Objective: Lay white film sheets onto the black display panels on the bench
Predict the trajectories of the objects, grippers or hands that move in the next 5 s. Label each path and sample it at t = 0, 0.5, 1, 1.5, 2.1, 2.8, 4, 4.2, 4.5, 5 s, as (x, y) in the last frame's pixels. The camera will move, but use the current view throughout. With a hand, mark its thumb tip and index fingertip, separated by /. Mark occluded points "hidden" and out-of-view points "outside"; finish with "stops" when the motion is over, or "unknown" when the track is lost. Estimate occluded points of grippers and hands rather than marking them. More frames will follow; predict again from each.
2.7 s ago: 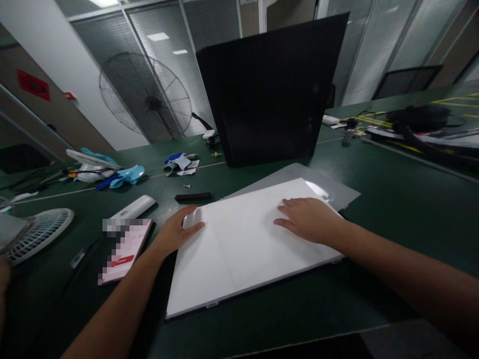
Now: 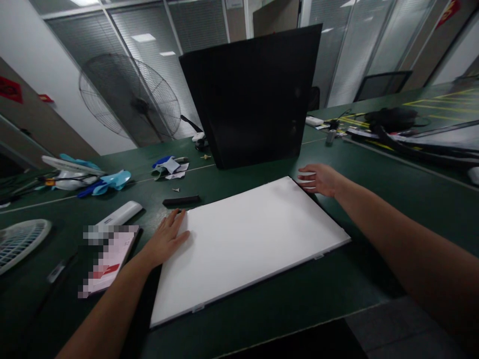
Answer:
black display panel: (242, 249) (246, 250) (255, 245) (243, 228) (229, 209) (228, 217) (246, 229) (263, 230) (316, 229) (407, 190)
white film sheet: (242, 246) (246, 247) (255, 242) (243, 225) (229, 206) (228, 212) (241, 219) (263, 226) (316, 224) (370, 201)
left hand: (188, 230)/(187, 212) (186, 230)/(186, 211) (194, 238)/(192, 211) (206, 246)/(211, 219) (182, 226)/(193, 208) (207, 243)/(222, 230) (198, 255)/(203, 239) (197, 262)/(211, 239) (242, 240)/(246, 225) (392, 178)/(397, 184)

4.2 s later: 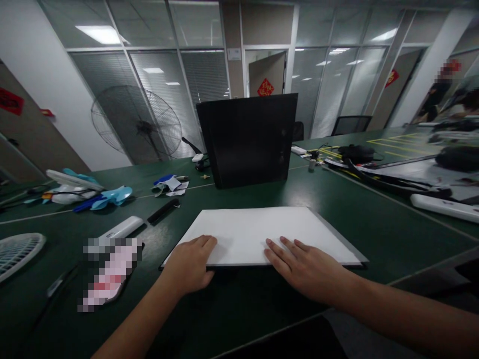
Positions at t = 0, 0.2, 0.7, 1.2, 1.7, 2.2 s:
black display panel: (258, 237) (296, 235) (354, 207) (367, 209) (346, 213) (341, 217)
white film sheet: (258, 234) (296, 231) (330, 215) (362, 201) (349, 203) (345, 202)
left hand: (204, 265)/(216, 246) (242, 246)/(245, 234) (345, 199)/(349, 204) (352, 198)/(348, 194) (337, 203)/(334, 205) (329, 211)/(329, 211)
right hand: (287, 265)/(265, 253) (338, 265)/(303, 249) (384, 216)/(362, 206) (359, 200)/(346, 202) unknown

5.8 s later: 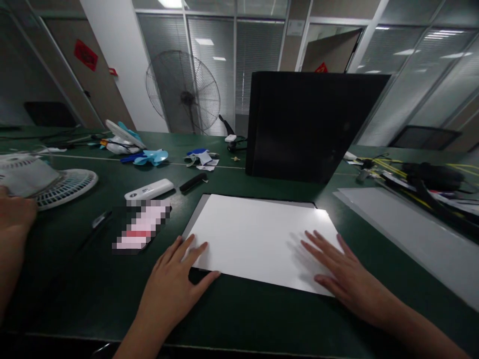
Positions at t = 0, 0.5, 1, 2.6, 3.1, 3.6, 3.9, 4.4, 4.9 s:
black display panel: (262, 237) (262, 237) (262, 237) (262, 237) (262, 237) (262, 237) (262, 237) (270, 235) (270, 229)
white film sheet: (262, 235) (262, 235) (262, 235) (262, 235) (262, 235) (262, 235) (262, 235) (271, 233) (273, 227)
left hand: (213, 271)/(205, 244) (213, 268)/(200, 243) (212, 268)/(200, 244) (211, 269)/(200, 245) (211, 263)/(183, 230) (213, 266)/(202, 242) (212, 269)/(201, 244) (219, 275)/(206, 243) (234, 265)/(246, 246)

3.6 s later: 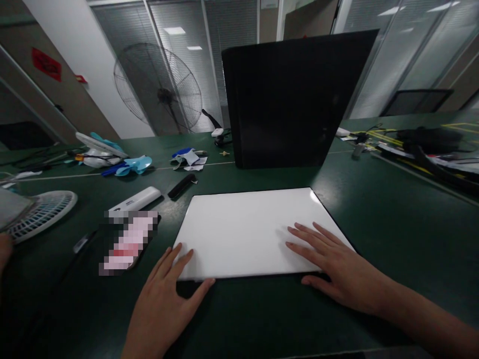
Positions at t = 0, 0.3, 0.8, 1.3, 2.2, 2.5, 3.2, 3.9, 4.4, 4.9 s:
black display panel: (257, 232) (257, 232) (263, 234) (266, 228) outside outside (427, 209) (379, 253) (278, 286) (261, 246)
white film sheet: (257, 230) (257, 230) (263, 232) (264, 225) outside outside (439, 195) (460, 216) stops
left hand: (205, 278)/(191, 252) (205, 281)/(191, 254) (211, 288)/(196, 253) (225, 276)/(236, 252) (380, 275)/(387, 260) (331, 259)/(348, 242) (237, 219)/(238, 210) (208, 199)/(210, 193) (229, 230)/(233, 210) (221, 224)/(218, 202)
right hand: (305, 279)/(285, 245) (306, 273)/(289, 254) (321, 292)/(303, 277) (331, 282)/(313, 268) outside/(447, 313) outside/(469, 269) (442, 222)/(409, 205) (472, 325)/(396, 286) (289, 353)/(274, 316) (341, 205)/(336, 194)

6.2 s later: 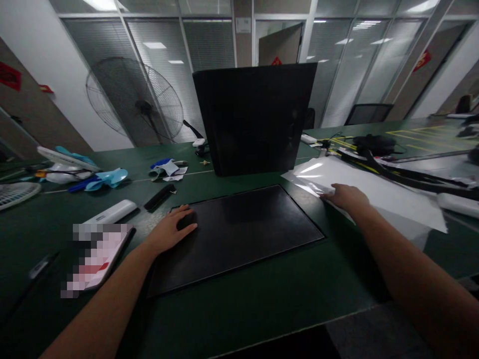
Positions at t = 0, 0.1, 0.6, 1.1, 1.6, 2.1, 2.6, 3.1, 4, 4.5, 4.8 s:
translucent film sheet: (352, 204) (353, 205) (353, 205) (244, 230) (236, 230) (236, 230) (236, 230) (236, 230) hidden hidden hidden
translucent film sheet: hidden hidden hidden hidden hidden (355, 208) (360, 205) (321, 208) (241, 229) (236, 230) (236, 230)
left hand: (196, 224)/(194, 211) (195, 224)/(193, 210) (193, 222)/(191, 210) (181, 211)/(185, 204) (191, 220)/(187, 209) (192, 219)/(190, 211) (191, 218)/(190, 211) (187, 217)/(186, 207) (191, 220)/(185, 203) (186, 218)/(184, 204) (189, 216)/(187, 206)
right hand: (321, 194)/(332, 189) (319, 194)/(328, 188) (327, 188)/(338, 193) (258, 257)/(247, 233) (299, 190)/(300, 178) (311, 194)/(323, 183) (304, 199)/(310, 193) (271, 233)/(260, 220) (259, 234)/(253, 215) (314, 186)/(323, 177) (313, 192)/(326, 183)

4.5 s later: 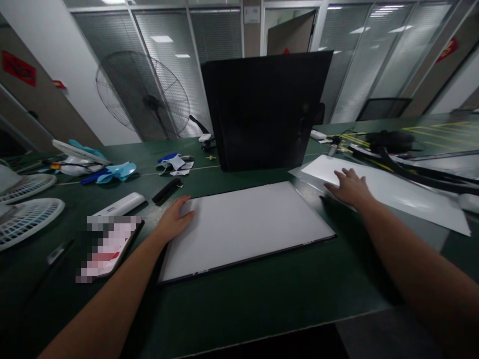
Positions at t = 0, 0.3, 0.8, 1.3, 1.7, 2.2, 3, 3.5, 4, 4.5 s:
white film sheet: (378, 189) (390, 198) (379, 201) (334, 203) (320, 138) (256, 220) (241, 225) stops
translucent film sheet: hidden (376, 203) (367, 203) (244, 222) (244, 223) (178, 254) hidden hidden hidden hidden
frosted grey film sheet: (389, 217) (389, 217) (389, 217) (389, 217) (389, 217) (389, 217) (389, 217) (375, 200) (300, 207) (240, 224)
right hand: (324, 183)/(334, 173) (322, 189)/(336, 180) (319, 188)/(330, 185) (293, 194)/(296, 189) (336, 164)/(355, 146) (256, 262)/(246, 227) (313, 185)/(319, 174) (327, 191)/(338, 190) (283, 211)/(284, 200) (274, 214)/(271, 199)

